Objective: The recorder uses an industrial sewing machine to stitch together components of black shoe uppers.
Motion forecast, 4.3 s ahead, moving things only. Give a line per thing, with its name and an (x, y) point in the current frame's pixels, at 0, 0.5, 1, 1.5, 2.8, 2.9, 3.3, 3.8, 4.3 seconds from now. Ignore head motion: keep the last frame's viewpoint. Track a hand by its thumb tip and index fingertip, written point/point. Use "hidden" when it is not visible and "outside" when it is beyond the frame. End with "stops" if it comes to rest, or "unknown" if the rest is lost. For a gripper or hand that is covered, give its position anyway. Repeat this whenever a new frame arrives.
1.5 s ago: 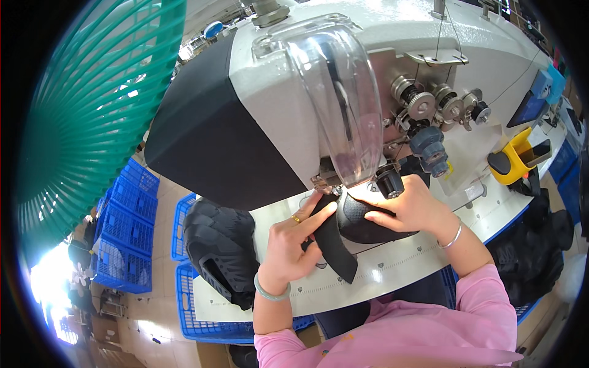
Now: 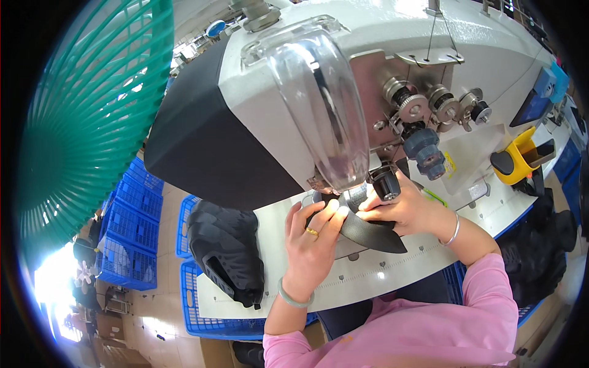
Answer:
curved black trim strip: (364, 230) (368, 222) (350, 212) (362, 218) (359, 219) (358, 219) (352, 217) (358, 221) (357, 221)
left hand: (332, 230)/(343, 211) (335, 223)/(344, 204) (330, 217)/(332, 199) (332, 222)/(341, 206) (332, 228)/(341, 206) (331, 227)/(341, 204) (330, 219)/(335, 205) (332, 229)/(339, 209) (329, 224)/(338, 208)
right hand: (375, 228)/(361, 221) (378, 211)/(363, 209) (370, 208)/(356, 206) (375, 211)/(357, 201) (377, 226)/(354, 211) (376, 225)/(353, 210) (371, 226)/(352, 209) (375, 230)/(354, 214) (368, 228)/(350, 213)

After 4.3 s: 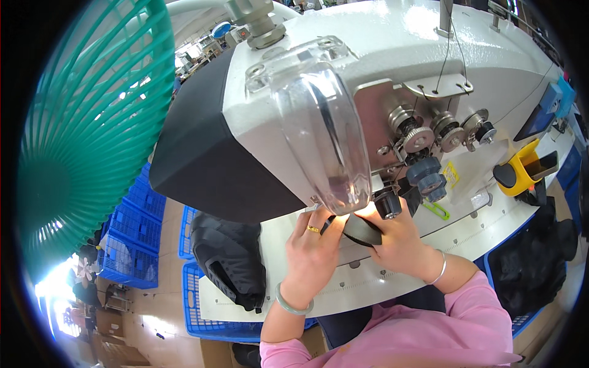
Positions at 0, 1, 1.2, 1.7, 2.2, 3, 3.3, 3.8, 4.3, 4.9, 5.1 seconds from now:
black shoe upper: (370, 223) (372, 225) (372, 224) (368, 231) (374, 222) (372, 217) (368, 224) (374, 219) (377, 216) (389, 208) (391, 209)
curved black trim strip: (359, 230) (360, 231) (360, 230) (351, 230) (357, 230) (355, 227) (342, 215) (353, 229) (352, 225) stops
left hand: (331, 233)/(341, 217) (334, 233)/(342, 222) (332, 233)/(339, 223) (336, 224)/(338, 211) (330, 234)/(340, 221) (333, 232)/(343, 218) (334, 216)/(335, 208) (331, 234)/(341, 219) stops
right hand: (370, 237)/(353, 222) (376, 240)/(358, 228) (376, 240)/(358, 229) (367, 239)/(350, 226) (379, 241)/(357, 227) (367, 237)/(358, 224) (355, 235)/(348, 219) (371, 241)/(357, 226) (372, 236)/(358, 221) stops

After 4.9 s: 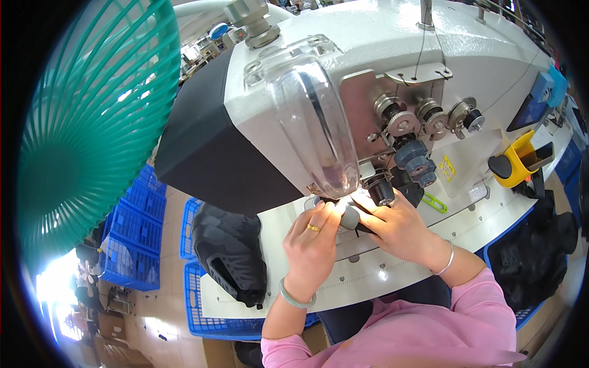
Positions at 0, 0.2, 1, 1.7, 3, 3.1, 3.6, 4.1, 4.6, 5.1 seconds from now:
black shoe upper: (387, 201) (389, 202) (389, 204) (381, 202) (383, 210) (383, 210) (380, 208) (381, 211) (377, 204) (361, 197)
curved black trim strip: (348, 216) (349, 216) (346, 212) (344, 204) (343, 204) (343, 203) (346, 204) (347, 207) (360, 206) (350, 200)
left hand: (330, 224)/(338, 210) (330, 224)/(339, 208) (332, 224)/(339, 210) (331, 219)/(336, 206) (334, 215)/(336, 207) (334, 215)/(336, 206) (328, 212)/(334, 201) (333, 208)/(335, 200) (337, 211)/(337, 206) (338, 226)/(339, 207)
right hand: (372, 228)/(356, 212) (370, 228)/(356, 211) (366, 234)/(356, 214) (368, 225)/(361, 201) (361, 221)/(356, 197) (360, 221)/(356, 197) (359, 211)/(363, 204) (359, 201)/(370, 195) (356, 188)/(356, 178) (371, 210)/(361, 193)

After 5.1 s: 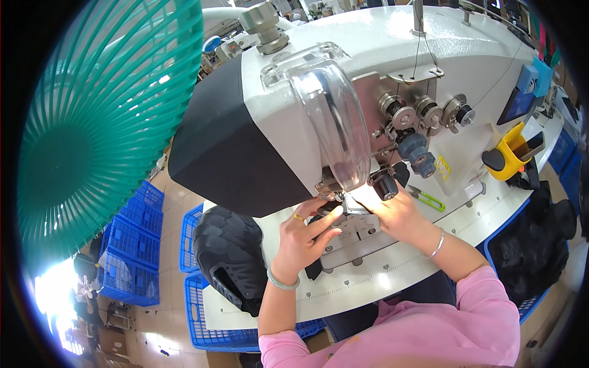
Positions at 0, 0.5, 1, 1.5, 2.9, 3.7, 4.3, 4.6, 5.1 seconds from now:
black shoe upper: (361, 201) (349, 201) (326, 186) (252, 228) (258, 297) (230, 253) (231, 260) stops
curved black trim strip: (350, 204) (334, 205) hidden hidden hidden hidden hidden hidden hidden
black shoe upper: hidden hidden hidden hidden hidden (556, 214) (559, 196) (455, 241) (366, 234)
curved black trim strip: (314, 267) (314, 267) (314, 267) (314, 267) (314, 267) (314, 267) (313, 251) (309, 237) (325, 261)
left hand: (340, 231)/(340, 211) (342, 226)/(341, 207) (308, 184)/(304, 172) (234, 204)/(222, 200) (222, 280)/(213, 276) (191, 248)/(179, 238) (319, 233)/(311, 213) (312, 228)/(299, 207) (337, 241)/(336, 218)
right hand: (371, 213)/(361, 196) (370, 204)/(364, 194) (375, 199)/(372, 192) (368, 219)/(352, 206) (382, 266)/(370, 265) (530, 175)/(530, 176) (548, 209)/(550, 200) (469, 229)/(469, 220) (386, 228)/(366, 219)

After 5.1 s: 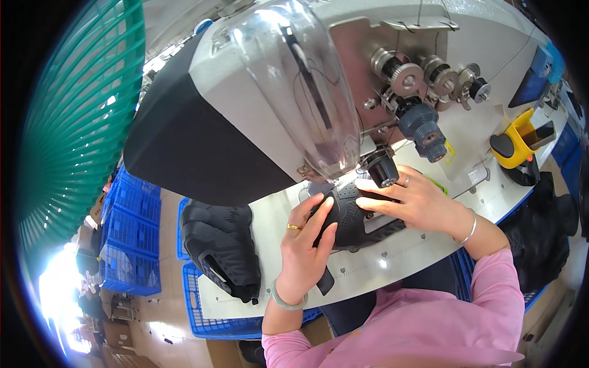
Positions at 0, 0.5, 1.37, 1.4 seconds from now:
left hand: (332, 227)/(331, 202) (337, 215)/(336, 197) (329, 210)/(330, 196) (328, 210)/(329, 195)
right hand: (386, 213)/(364, 203) (393, 209)/(369, 199) (400, 199)/(369, 197) (399, 199)/(368, 196)

